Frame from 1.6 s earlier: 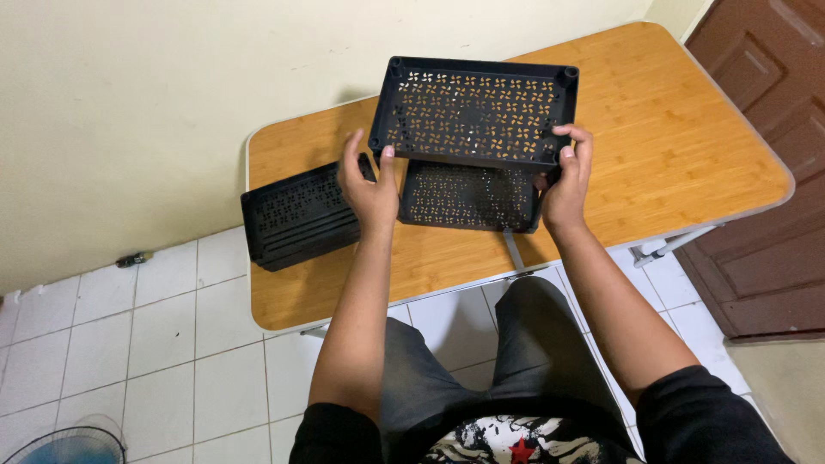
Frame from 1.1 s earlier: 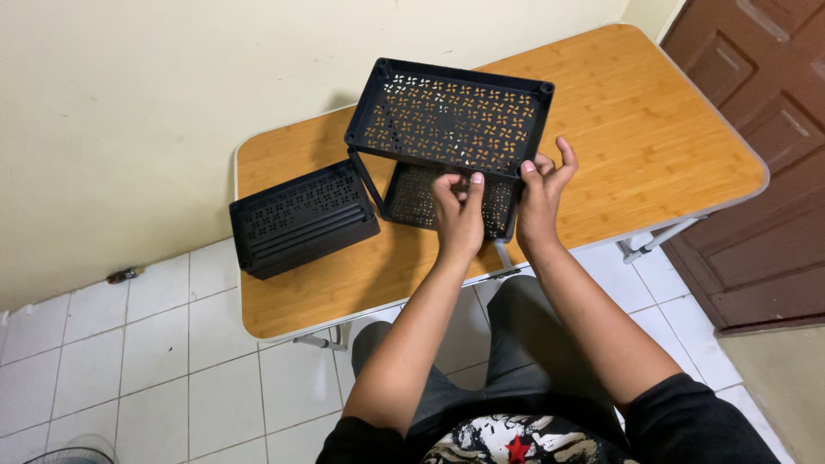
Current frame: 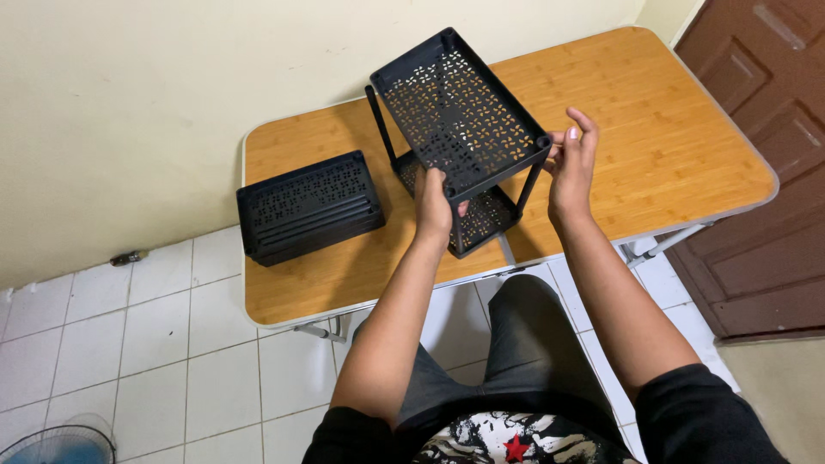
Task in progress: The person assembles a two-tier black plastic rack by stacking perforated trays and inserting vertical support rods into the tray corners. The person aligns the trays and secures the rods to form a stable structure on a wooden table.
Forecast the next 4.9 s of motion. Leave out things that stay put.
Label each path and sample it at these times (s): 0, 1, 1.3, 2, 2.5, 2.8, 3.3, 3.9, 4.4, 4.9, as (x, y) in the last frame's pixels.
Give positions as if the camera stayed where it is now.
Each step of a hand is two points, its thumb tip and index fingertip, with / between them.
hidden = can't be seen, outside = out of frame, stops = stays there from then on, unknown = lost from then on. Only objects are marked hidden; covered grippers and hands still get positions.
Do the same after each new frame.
black two-tier perforated plastic rack: (458, 142) (442, 140) (443, 140) (439, 144) (437, 143) (439, 140) (435, 134) (432, 127) (430, 126) (435, 135)
left hand: (437, 164)/(452, 166) (390, 155)/(406, 174) (391, 156)/(409, 175) (390, 166)/(410, 174) (390, 166)/(396, 167) (401, 161)/(390, 144) (490, 181)/(496, 155) stops
right hand: (573, 129)/(571, 111) (520, 169)/(495, 141) (520, 171)/(497, 132) (506, 165)/(489, 145) (502, 163)/(490, 154) (508, 161)/(493, 154) (505, 162)/(488, 144) stops

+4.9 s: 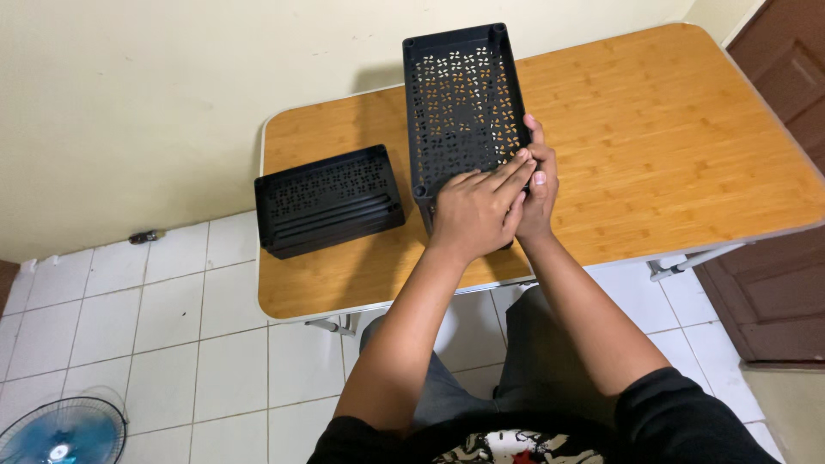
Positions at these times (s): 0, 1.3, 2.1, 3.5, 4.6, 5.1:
black two-tier perforated plastic rack: (464, 138) (466, 142) (468, 145) (472, 153) (493, 163) (501, 161)
left hand: (519, 195)/(528, 162) (520, 196)/(520, 178) (520, 202)/(515, 183) (500, 203)/(492, 197) (498, 240)/(471, 223) (456, 210)/(449, 202)
right hand: (541, 168)/(519, 152) (539, 171)/(518, 151) (537, 174)/(519, 153) (512, 195)/(531, 157) (596, 99)/(597, 76) (608, 131)/(624, 104)

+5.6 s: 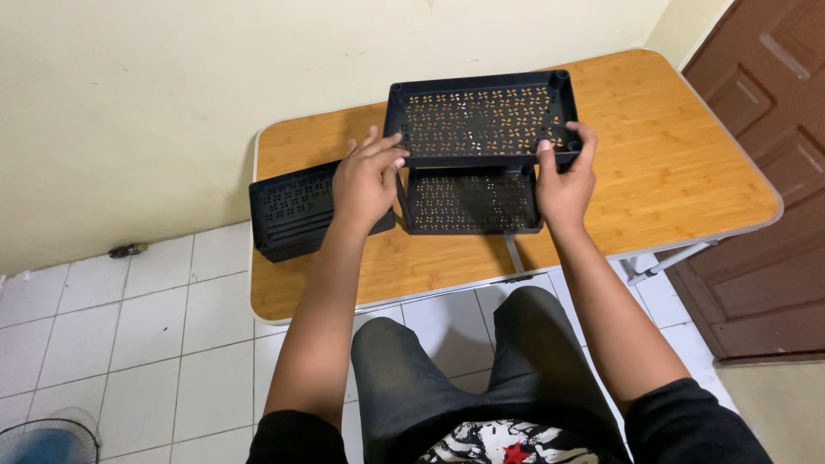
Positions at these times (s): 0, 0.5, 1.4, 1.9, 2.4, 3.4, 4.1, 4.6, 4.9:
left hand: (396, 161)/(405, 155) (427, 173)/(398, 121) (463, 175)/(482, 144) (447, 179)/(463, 150) (440, 170)/(463, 149) (452, 168)/(468, 149) (459, 172)/(469, 150) (448, 168)/(466, 147) (440, 155)/(438, 112)
right hand: (545, 142)/(573, 122) (510, 192)/(549, 163) (492, 208)/(508, 169) (461, 211)/(473, 173) (473, 204)/(493, 167) (461, 208)/(488, 183) (456, 201)/(491, 186) (460, 174)/(467, 151) (472, 174)/(473, 156)

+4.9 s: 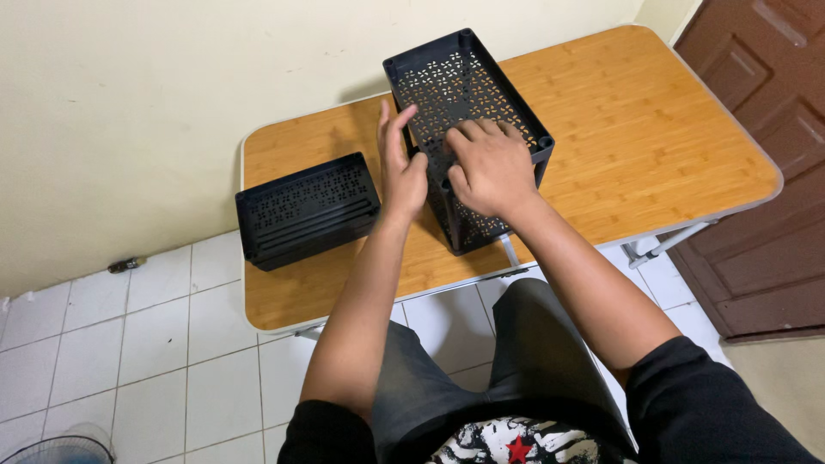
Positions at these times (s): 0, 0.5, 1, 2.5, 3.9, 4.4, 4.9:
black two-tier perforated plastic rack: (467, 126) (463, 124) (453, 135) (456, 133) (459, 136) (448, 135) (450, 131)
left hand: (423, 150)/(417, 106) (433, 140)/(423, 122) (431, 142)/(419, 123) (429, 142)/(412, 129) (433, 136)/(413, 129) (411, 133)/(400, 126) (412, 130)/(399, 121)
right hand: (455, 167)/(455, 148) (457, 156)/(451, 145) (484, 120)/(493, 102) (474, 136)/(490, 108) (476, 141)/(495, 115) (498, 122)/(475, 135) (504, 122)/(497, 94)

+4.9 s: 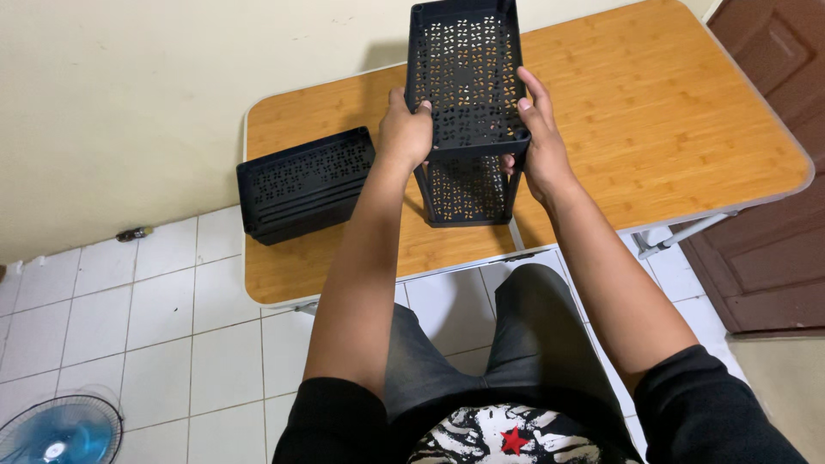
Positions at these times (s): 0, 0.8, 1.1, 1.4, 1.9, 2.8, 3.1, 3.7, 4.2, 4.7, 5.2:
left hand: (425, 102)/(412, 93) (427, 103)/(412, 90) (422, 104)/(410, 64) (432, 109)/(432, 83) (434, 118)/(438, 92) (451, 131)/(442, 99) (453, 131)/(442, 98) (449, 138)/(438, 98) (446, 140)/(437, 100) (446, 138)/(440, 99) (450, 139)/(448, 99)
right hand: (524, 97)/(518, 67) (521, 116)/(520, 93) (516, 97)/(520, 75) (476, 84)/(505, 52) (467, 122)/(489, 80) (469, 135)/(487, 91) (470, 133)/(487, 90) (471, 134)/(479, 91) (470, 133)/(477, 91) (471, 134)/(480, 93) (472, 133)/(492, 97)

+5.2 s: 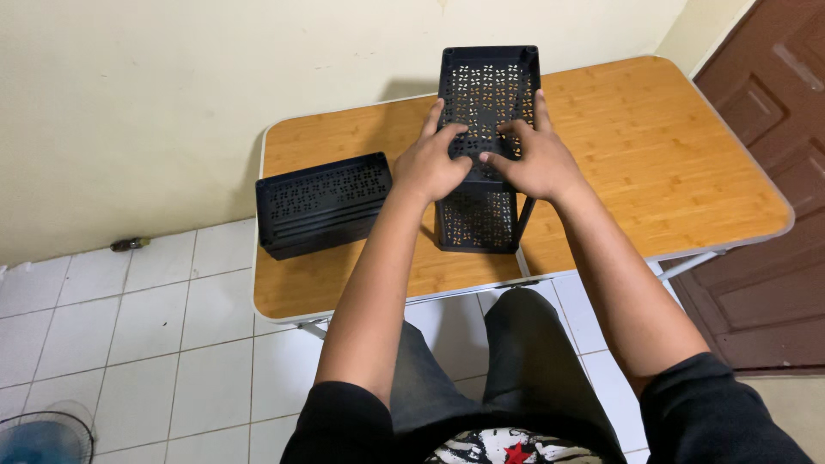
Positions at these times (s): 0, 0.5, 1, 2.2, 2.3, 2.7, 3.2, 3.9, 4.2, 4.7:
black two-tier perforated plastic rack: (486, 140) (498, 141) (515, 143) (501, 142) (497, 142) (492, 140) stops
left hand: (465, 165)/(463, 129) (453, 143)/(446, 111) (440, 123)/(420, 114) (428, 140)/(395, 119) (426, 138)/(393, 115) (409, 122)/(381, 102) (415, 127)/(389, 95) (419, 126)/(387, 92) (415, 119)/(387, 86) (409, 120)/(386, 91)
right hand: (486, 161)/(504, 129) (483, 171)/(496, 139) (468, 183)/(489, 149) (521, 119)/(560, 78) (540, 115)/(575, 69) (539, 125)/(572, 71) (530, 129)/(576, 92) (528, 120)/(577, 76) (533, 110)/(578, 54) (531, 110)/(574, 56)

